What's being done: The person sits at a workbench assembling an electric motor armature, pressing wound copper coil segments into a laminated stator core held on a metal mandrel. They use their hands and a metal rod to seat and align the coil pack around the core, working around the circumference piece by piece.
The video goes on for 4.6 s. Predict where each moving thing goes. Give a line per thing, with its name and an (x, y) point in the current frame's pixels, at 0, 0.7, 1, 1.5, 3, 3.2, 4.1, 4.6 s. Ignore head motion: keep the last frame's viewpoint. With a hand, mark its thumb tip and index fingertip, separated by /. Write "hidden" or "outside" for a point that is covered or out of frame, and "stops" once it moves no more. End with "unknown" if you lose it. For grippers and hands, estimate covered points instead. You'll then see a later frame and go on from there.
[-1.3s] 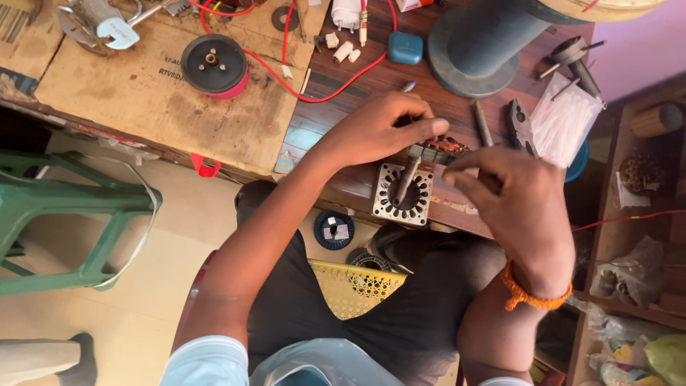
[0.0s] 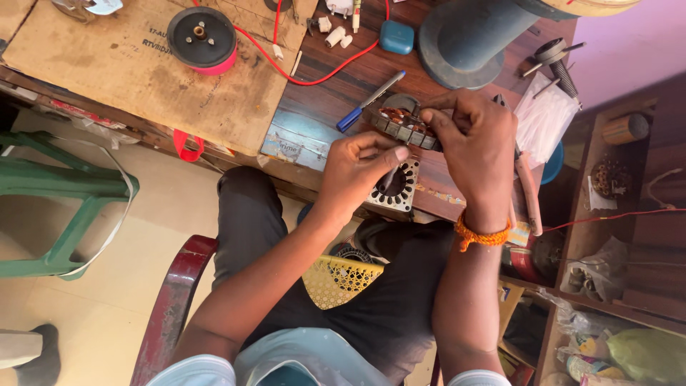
round stator with copper coils on a shaft: (405, 125) (418, 132) (420, 135) (420, 136) (410, 129) (410, 129) (416, 133) (417, 132)
left hand: (404, 153)/(404, 151) (408, 155)/(425, 140) (416, 153)/(441, 90) (408, 154)/(441, 130) (415, 154)/(415, 138) (421, 142)/(458, 107) (414, 165)/(429, 121) (432, 116)/(427, 117)
right hand: (431, 111)/(431, 107) (462, 97)/(471, 96) (468, 135)/(474, 130) (418, 188)/(416, 178) (475, 102)/(481, 96) (485, 107)/(492, 106) (453, 136)/(458, 134) (453, 162)/(456, 150)

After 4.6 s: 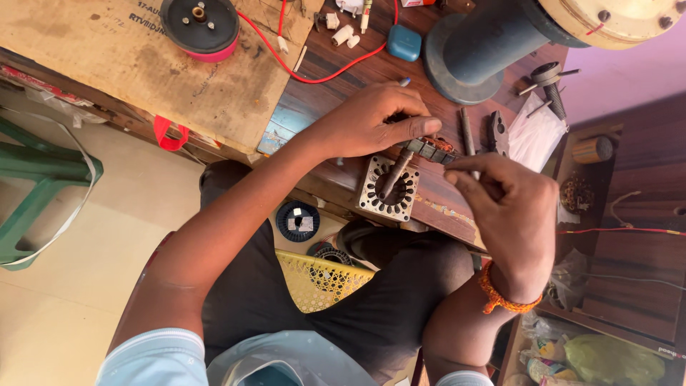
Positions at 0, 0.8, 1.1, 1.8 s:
left hand: (436, 129)/(428, 129) (403, 185)/(420, 171) (407, 189)/(410, 178) (406, 167)/(402, 164)
right hand: (452, 176)/(455, 165) (432, 199)/(423, 187) (432, 182)/(432, 167) (441, 138)/(449, 133)

